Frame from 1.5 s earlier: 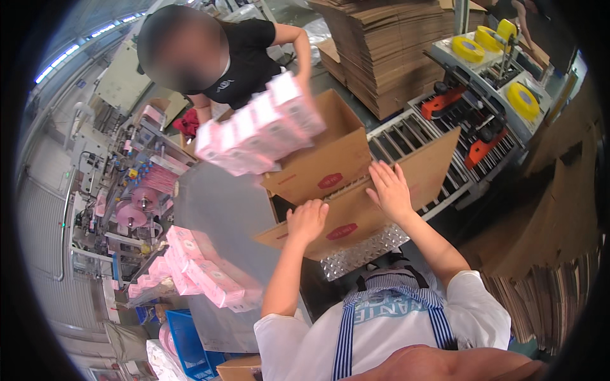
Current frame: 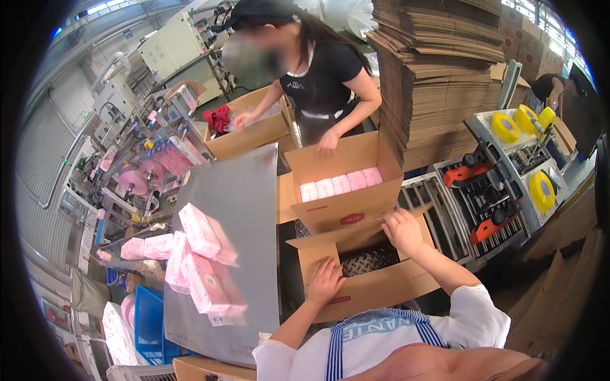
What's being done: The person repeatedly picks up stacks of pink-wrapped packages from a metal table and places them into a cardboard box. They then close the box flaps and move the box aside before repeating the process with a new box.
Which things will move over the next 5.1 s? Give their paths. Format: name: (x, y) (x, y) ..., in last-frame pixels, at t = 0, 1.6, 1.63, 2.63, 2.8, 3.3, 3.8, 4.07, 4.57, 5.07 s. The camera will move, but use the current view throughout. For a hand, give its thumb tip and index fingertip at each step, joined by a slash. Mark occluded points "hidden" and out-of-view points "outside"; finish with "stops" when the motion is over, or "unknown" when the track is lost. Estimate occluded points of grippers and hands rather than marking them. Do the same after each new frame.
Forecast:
cardboard box with red logo: (367, 270) (395, 271) (396, 271) (363, 273) (350, 273) (346, 263) stops
bunch of three pink packages: hidden (193, 271) (193, 271) (200, 261) (202, 268) (212, 333) (198, 329) (198, 330) (198, 330) (203, 317)
left hand: (344, 281)/(343, 269) (324, 287)/(315, 280) (321, 286)/(311, 277) (180, 259)/(162, 251) (189, 272)/(172, 263) (224, 355)/(205, 355) (186, 329)/(176, 325) (281, 294)/(275, 274) (241, 302)/(228, 297) (207, 342)/(213, 340)
right hand: (385, 238)/(388, 237) (458, 245)/(456, 239) (459, 244)/(457, 239) (323, 270)/(317, 250) (285, 273)/(280, 256) (227, 315)/(221, 301) (254, 322)/(246, 321) (291, 338)/(289, 342) (280, 326)/(275, 325) (210, 293)/(213, 283)

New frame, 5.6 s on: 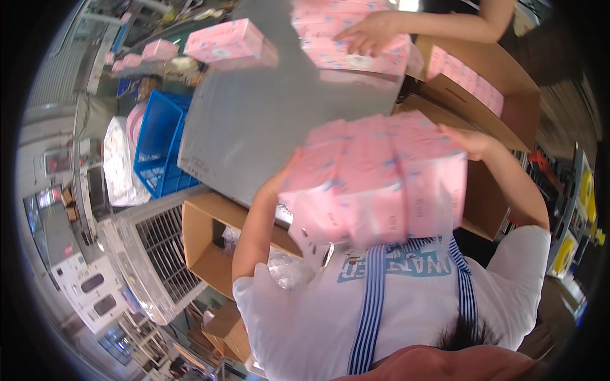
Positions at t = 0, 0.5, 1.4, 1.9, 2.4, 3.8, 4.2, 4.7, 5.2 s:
bunch of three pink packages: (374, 179) (423, 155) (413, 158) (423, 150) (412, 155) stops
small white plastic-wrapped hook: hidden hidden hidden (276, 267) (350, 167) hidden hidden hidden hidden
pair of pink packages: hidden hidden hidden hidden hidden (305, 65) (305, 65) (287, 47) (286, 101)
left hand: (299, 147)/(327, 152) (405, 158)/(400, 138) (244, 219)/(237, 217) (287, 251)/(281, 254) (349, 172)/(346, 162) (350, 189)/(345, 179) (314, 170)/(305, 158) (274, 82)/(246, 66) (304, 133)/(264, 117)
right hand: (436, 129)/(420, 139) (437, 162)/(437, 156) (444, 155)/(443, 155) (423, 145)/(419, 140) (371, 166)/(366, 162) (386, 187)/(384, 180) (389, 175)/(383, 169) (347, 58)/(327, 32) (318, 96)/(318, 69)

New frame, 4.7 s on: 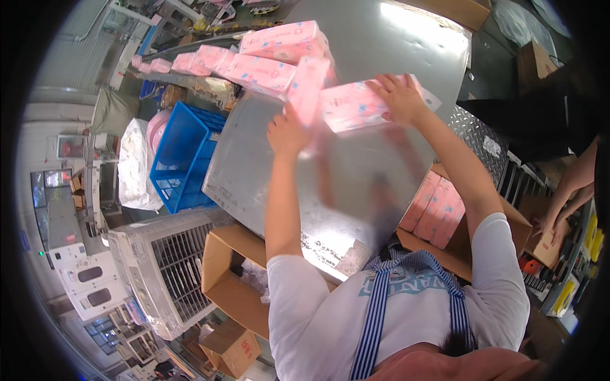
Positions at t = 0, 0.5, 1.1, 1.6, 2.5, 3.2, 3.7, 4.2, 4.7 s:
pair of pink packages: (338, 101) (334, 162) (497, 229) (472, 230) (469, 228) (465, 217) stops
bunch of five pink packages: hidden hidden hidden hidden (305, 98) (303, 98) (278, 190) (294, 171) (298, 171)
left hand: (313, 128)/(285, 106) (341, 188)/(302, 166) (467, 247)/(466, 214) (426, 212)/(425, 199) (333, 161)/(324, 152) (272, 106)/(247, 81) (273, 208)/(244, 196) (266, 93)/(272, 73) (282, 156)/(267, 140)
right hand: (389, 114)/(374, 84) (360, 153)/(361, 122) (490, 260)/(503, 239) (463, 216)/(472, 202) (457, 250)/(458, 247) (364, 137)/(367, 124) (317, 137)/(315, 104) (368, 92)/(368, 64) (340, 135)/(342, 123)

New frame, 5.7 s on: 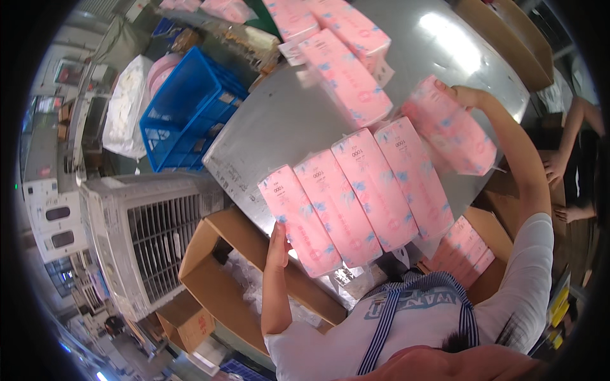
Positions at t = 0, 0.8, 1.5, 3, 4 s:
cardboard box with red logo: (467, 255) (467, 255) (467, 255) (469, 267) (492, 268)
bunch of five pink packages: (372, 186) (381, 191) (462, 268) (449, 250) (483, 247)
left hand: (277, 222)/(287, 214) (287, 229)/(297, 207) (449, 223)/(447, 228) (418, 244)/(412, 239) (472, 264)/(481, 246)

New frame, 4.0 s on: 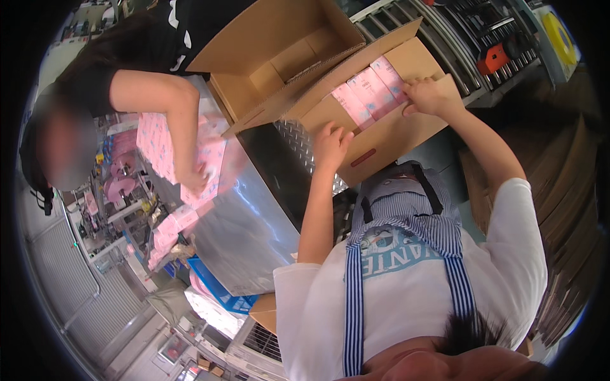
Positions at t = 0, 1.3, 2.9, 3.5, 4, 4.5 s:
cardboard box with red logo: (374, 107) (450, 30) hidden hidden hidden hidden
cardboard box with red logo: hidden hidden hidden hidden (561, 287) (387, 166)
left hand: (353, 143)/(338, 123) (397, 53)/(368, 49) (366, 163)/(366, 162) (394, 144)/(393, 139) (420, 175)/(403, 154) (308, 192)/(299, 183)
right hand: (409, 118)/(406, 96) (465, 11)/(462, 3) (566, 201)/(567, 205) unknown

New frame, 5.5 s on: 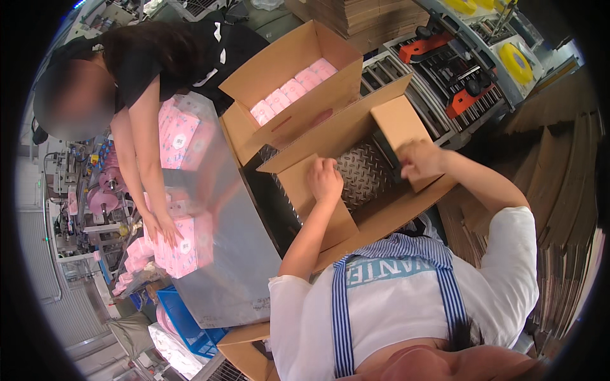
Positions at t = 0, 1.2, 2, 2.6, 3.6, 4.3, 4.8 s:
cardboard box with red logo: (357, 176) (325, 186) (314, 177) (348, 173) (308, 183) stops
pair of pink packages: hidden hidden (170, 248) (170, 248) (169, 250) (230, 235) (295, 195)
left hand: (330, 171)/(330, 163) (251, 208)/(239, 204) (248, 211)/(250, 218) (294, 212)/(286, 209) (195, 249)/(187, 254) (246, 246)/(246, 230) (307, 222)/(305, 207)
right hand: (408, 176)/(411, 161) (398, 156)/(400, 161) (357, 161)/(351, 147) (417, 127)/(418, 121) (199, 215)/(201, 208) (274, 200)/(284, 197) (327, 208)/(321, 188)

